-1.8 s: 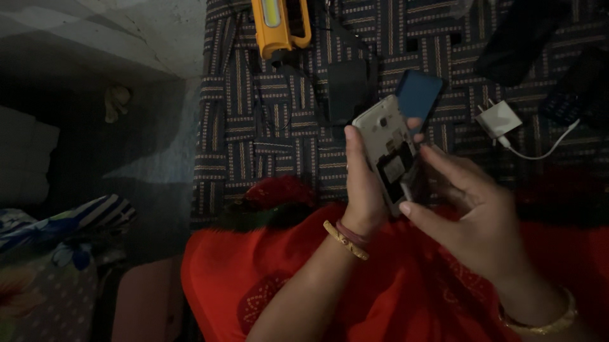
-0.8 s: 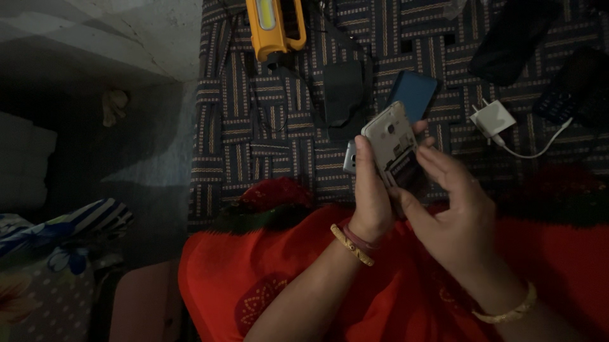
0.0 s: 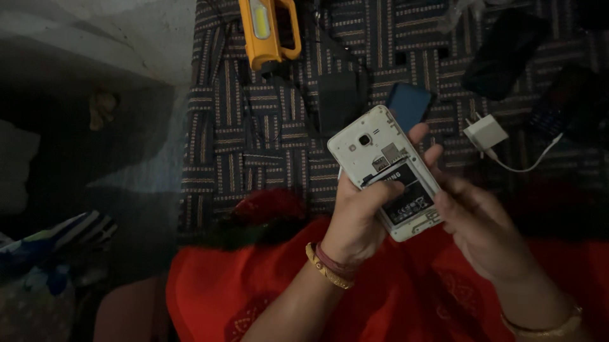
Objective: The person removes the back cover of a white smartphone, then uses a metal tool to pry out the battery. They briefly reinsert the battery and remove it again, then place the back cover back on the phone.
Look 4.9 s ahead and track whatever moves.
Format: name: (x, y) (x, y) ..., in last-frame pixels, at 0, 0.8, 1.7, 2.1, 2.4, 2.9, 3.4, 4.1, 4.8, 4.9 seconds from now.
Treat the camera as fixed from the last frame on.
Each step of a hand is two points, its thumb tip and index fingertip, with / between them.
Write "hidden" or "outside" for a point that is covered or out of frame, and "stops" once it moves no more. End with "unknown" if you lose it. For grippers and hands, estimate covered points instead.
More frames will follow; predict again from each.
white smartphone: (385, 173) (398, 157) (425, 136) (423, 134) (422, 136) (407, 146) (408, 146) (416, 153) stops
black Samsung battery: (401, 195) (409, 178) (431, 159) (428, 156) (427, 159) (413, 166) (412, 168) (415, 177) (414, 180) (410, 180)
left hand: (395, 187)/(398, 123) (409, 177)/(416, 142) (419, 184)/(423, 150) (418, 180)/(420, 142) (417, 183)/(422, 143) (383, 157)/(404, 146) (383, 155)/(403, 147) (380, 163)/(401, 164) (377, 169)/(397, 164) (373, 167)/(394, 163)
right hand: (438, 190)/(413, 177) (446, 191)/(423, 181) (457, 177)/(435, 168) (468, 175)/(444, 162) (463, 176)/(441, 160) (446, 182)/(428, 167) (441, 184)/(422, 173) (438, 195)/(426, 177) (433, 198)/(421, 187) (429, 200)/(418, 191)

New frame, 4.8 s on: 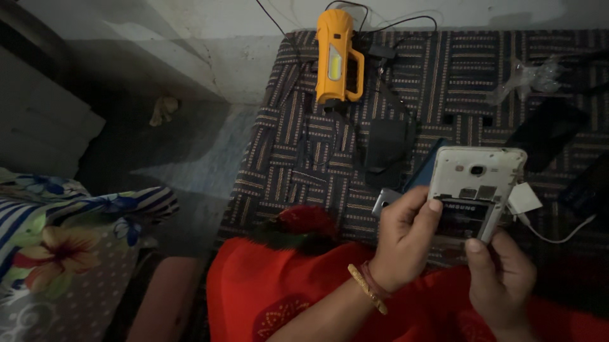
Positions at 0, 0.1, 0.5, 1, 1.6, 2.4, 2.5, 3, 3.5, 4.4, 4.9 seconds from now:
white smartphone: (468, 201) (464, 199) (450, 195) (437, 189) (414, 204) (393, 209) (396, 211) (375, 223) (361, 224) stops
black Samsung battery: (462, 220) (458, 220) (448, 214) (435, 206) (418, 217) (394, 229) (397, 233) (372, 249) (360, 250) (365, 241) (367, 240)
left hand: (435, 201)/(452, 202) (431, 200)/(449, 200) (423, 193)/(443, 193) (413, 180)/(431, 188) (381, 172)/(433, 174) (358, 173)/(418, 180) (359, 174)/(422, 184) (334, 184)/(408, 192) (319, 197)/(398, 184) (325, 189)/(395, 181) (325, 189)/(399, 181)
right hand: (474, 242)/(463, 230) (470, 243)/(458, 233) (466, 238)/(453, 231) (454, 232)/(446, 212) (468, 215)/(458, 220) (500, 215)/(499, 206) (530, 211)/(514, 203) (404, 275)/(402, 249) (384, 259)/(384, 234) (378, 254)/(381, 236) (383, 252)/(389, 233)

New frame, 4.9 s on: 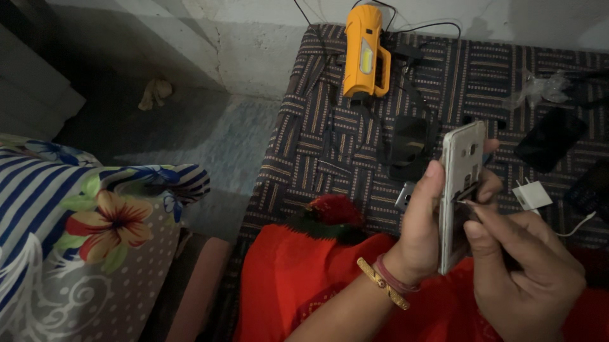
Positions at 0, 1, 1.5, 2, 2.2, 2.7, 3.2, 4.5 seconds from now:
white smartphone: (461, 193) (453, 191) (396, 164) (411, 162) (416, 162) (424, 162) (416, 161) (433, 174)
black Samsung battery: (463, 211) (455, 214) (405, 170) (417, 169) (422, 170) (431, 171) (422, 169) (438, 184)
grey phone back cover: (404, 197) (404, 197) (404, 197) (447, 203) (447, 205) (442, 211) (440, 207) (520, 166)
left hand: (428, 160)/(491, 158) (422, 152)/(483, 157) (362, 146)/(400, 135) (379, 141)/(417, 129) (382, 140)/(423, 127) (391, 139)/(434, 126) (382, 140)/(423, 126) (403, 151)/(441, 139)
right hand: (470, 225)/(477, 207) (468, 223)/(468, 199) (501, 213)/(499, 209) (442, 226)/(453, 188) (445, 227)/(449, 188) (442, 236)/(443, 193) (440, 228)/(444, 198) (500, 207)/(482, 193)

